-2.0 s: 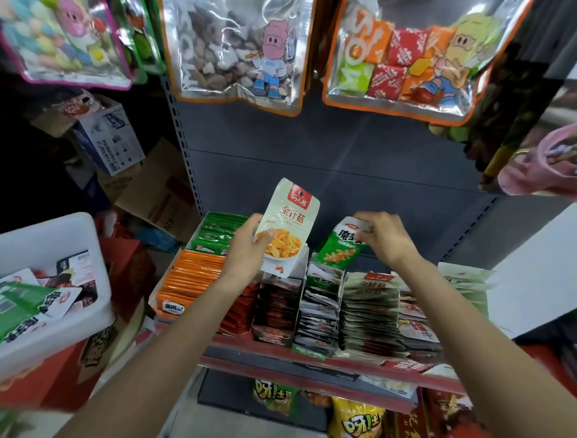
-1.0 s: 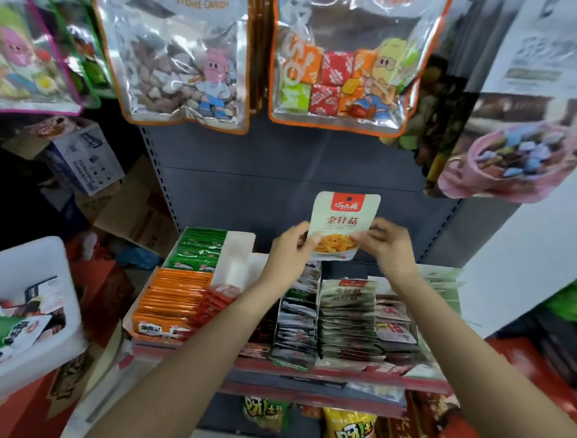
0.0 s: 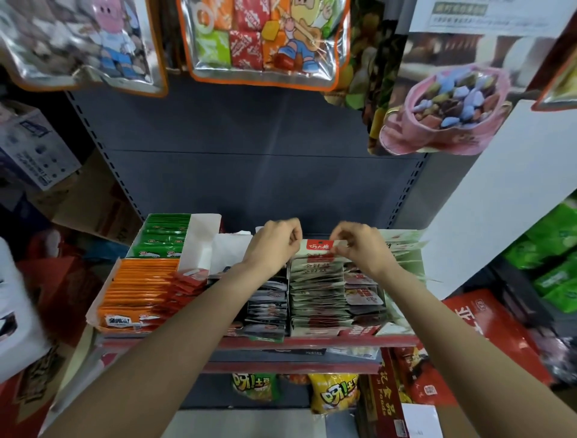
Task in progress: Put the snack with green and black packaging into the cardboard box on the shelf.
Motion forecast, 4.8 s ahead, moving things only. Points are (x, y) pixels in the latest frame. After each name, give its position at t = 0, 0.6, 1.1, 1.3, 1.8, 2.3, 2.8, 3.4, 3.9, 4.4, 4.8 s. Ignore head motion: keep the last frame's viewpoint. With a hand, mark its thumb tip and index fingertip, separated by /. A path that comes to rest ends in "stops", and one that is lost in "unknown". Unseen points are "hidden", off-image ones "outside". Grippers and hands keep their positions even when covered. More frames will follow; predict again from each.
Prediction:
first bunch of green konjac snack packets: hidden hidden outside outside outside outside (104, 253) (297, 193) (271, 227) (269, 244) hidden
left hand: (294, 240)/(298, 241) (226, 241)/(230, 230) outside outside outside outside (79, 280)/(89, 240) (260, 249)/(261, 219) (246, 264)/(268, 253) (249, 250)/(256, 246) (190, 231)/(196, 227)
right hand: (334, 248)/(330, 246) (253, 239)/(240, 232) outside outside outside outside (93, 244)/(99, 242) (300, 197)/(301, 190) (276, 229)/(276, 221) (281, 236)/(274, 238) (224, 237)/(217, 226)

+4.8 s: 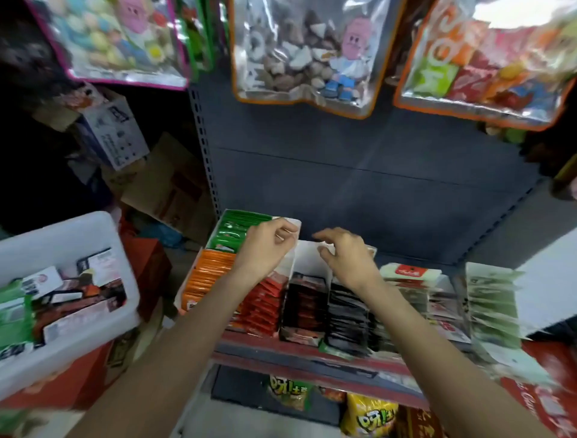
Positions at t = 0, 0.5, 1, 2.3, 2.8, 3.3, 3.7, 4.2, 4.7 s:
second bunch of green konjac snack packets: (11, 325) (11, 325) outside (267, 219) (362, 224) (384, 217) (379, 237) (360, 246) (356, 250)
left hand: (291, 237)/(296, 233) outside outside (230, 221)/(230, 238) (345, 241)/(338, 238) (335, 265)/(343, 254) (335, 266)/(346, 256) (336, 261)/(345, 253) (333, 243)/(341, 239)
right hand: (321, 247)/(312, 234) (29, 305)/(35, 282) outside/(15, 314) (271, 218)/(274, 239) (380, 222)/(386, 207) (402, 216)/(409, 210) (391, 236)/(396, 231) (361, 242)/(357, 238) (359, 245)/(355, 236)

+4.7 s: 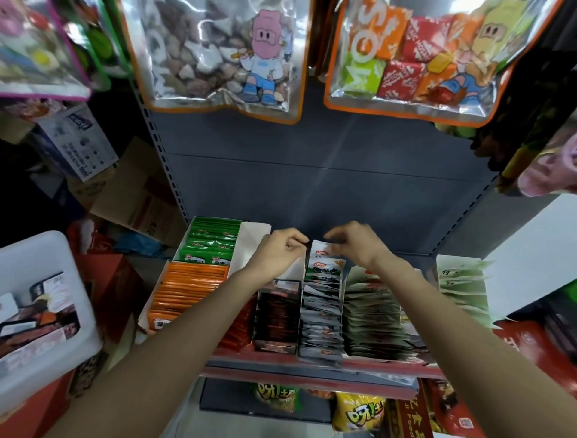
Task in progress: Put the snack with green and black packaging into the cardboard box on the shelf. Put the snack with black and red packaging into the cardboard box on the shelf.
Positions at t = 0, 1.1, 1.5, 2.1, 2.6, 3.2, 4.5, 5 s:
single green and white konjac snack packet: outside outside outside outside outside (152, 270) (319, 247) (326, 252)
black and red snack packet: (67, 291) (67, 291) (58, 294) (17, 268) (15, 274) (149, 281) (277, 238) (280, 246)
left hand: (301, 248)/(310, 243) outside outside outside outside (110, 268)/(121, 258) (266, 245)/(261, 244) (269, 254)/(269, 242)
right hand: (329, 248)/(325, 238) (39, 313)/(64, 297) (38, 325)/(60, 293) outside (3, 280)/outside (147, 266)/(158, 251) (338, 248)/(346, 260) (347, 250)/(342, 257)

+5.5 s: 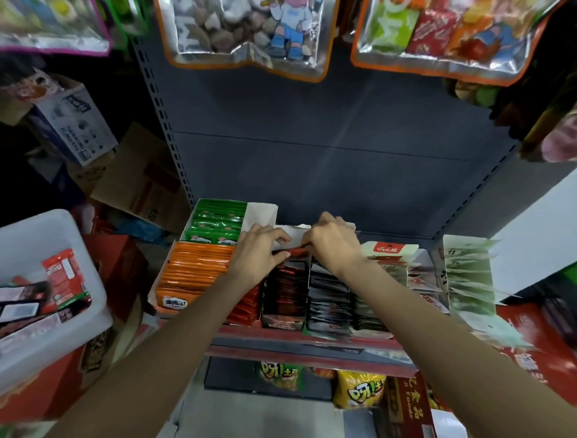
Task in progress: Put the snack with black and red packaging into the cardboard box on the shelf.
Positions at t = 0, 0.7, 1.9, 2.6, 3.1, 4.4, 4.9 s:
first bunch of black and red snack packets: hidden hidden outside outside outside outside (149, 238)
left hand: (288, 250)/(288, 237) (3, 297)/(15, 286) outside outside outside outside (122, 242)/(134, 224)
right hand: (312, 239)/(303, 236) (51, 285)/(50, 271) outside outside outside outside (164, 238)/(152, 226)

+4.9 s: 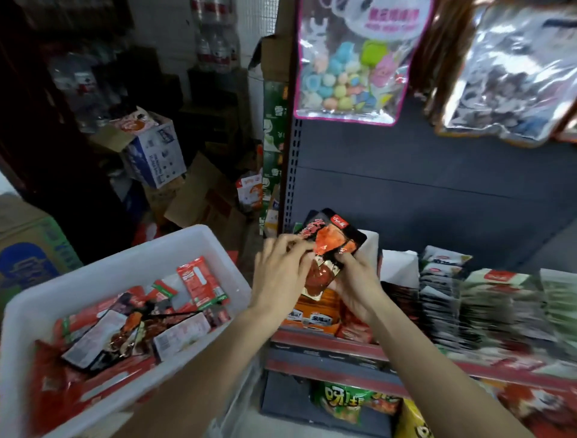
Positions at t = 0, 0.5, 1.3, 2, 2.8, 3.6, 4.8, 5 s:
first bunch of black and red snack packets: (325, 251) (430, 257) (409, 261) (400, 273) hidden hidden hidden hidden
second bunch of black and red snack packets: (188, 332) (188, 332) (188, 332) (188, 332) (188, 332) (155, 274) (352, 243) (386, 241)
left hand: (316, 252)/(312, 239) (427, 268)/(400, 245) (404, 267)/(395, 250) (388, 268)/(389, 256) (138, 332)/(136, 305) (143, 294)/(144, 284) (342, 241)/(336, 228) (376, 235)/(366, 233)
right hand: (332, 252)/(321, 242) (428, 254)/(431, 248) (414, 268)/(419, 265) (412, 273)/(404, 268) (177, 313)/(190, 280) (156, 255)/(160, 253) (359, 247)/(361, 222) (388, 242)/(393, 232)

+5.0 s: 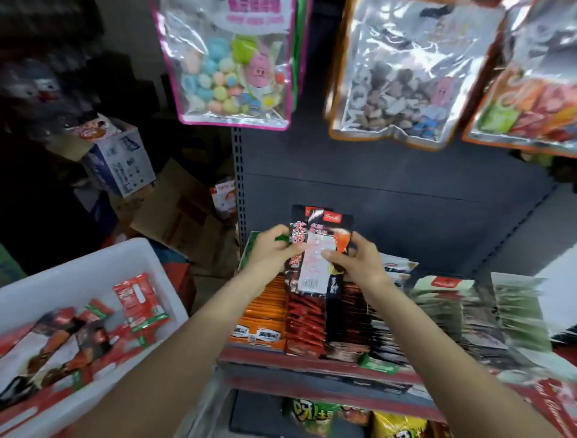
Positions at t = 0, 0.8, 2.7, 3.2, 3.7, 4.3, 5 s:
second bunch of black and red snack packets: (318, 251) (334, 243) hidden hidden hidden hidden hidden
third bunch of black and red snack packets: (45, 354) (45, 354) (45, 354) (50, 343) (6, 339) (120, 268) (324, 235)
left hand: (307, 246)/(297, 243) (333, 248)/(331, 234) (28, 362)/(26, 343) (43, 379)/(36, 337) outside (111, 284)/(121, 261) (302, 238)/(294, 226)
right hand: (321, 253)/(327, 242) (340, 246)/(346, 226) (60, 354)/(89, 324) (76, 319)/(68, 320) (65, 350)/(90, 337) (148, 264)/(139, 258) (330, 245)/(331, 242)

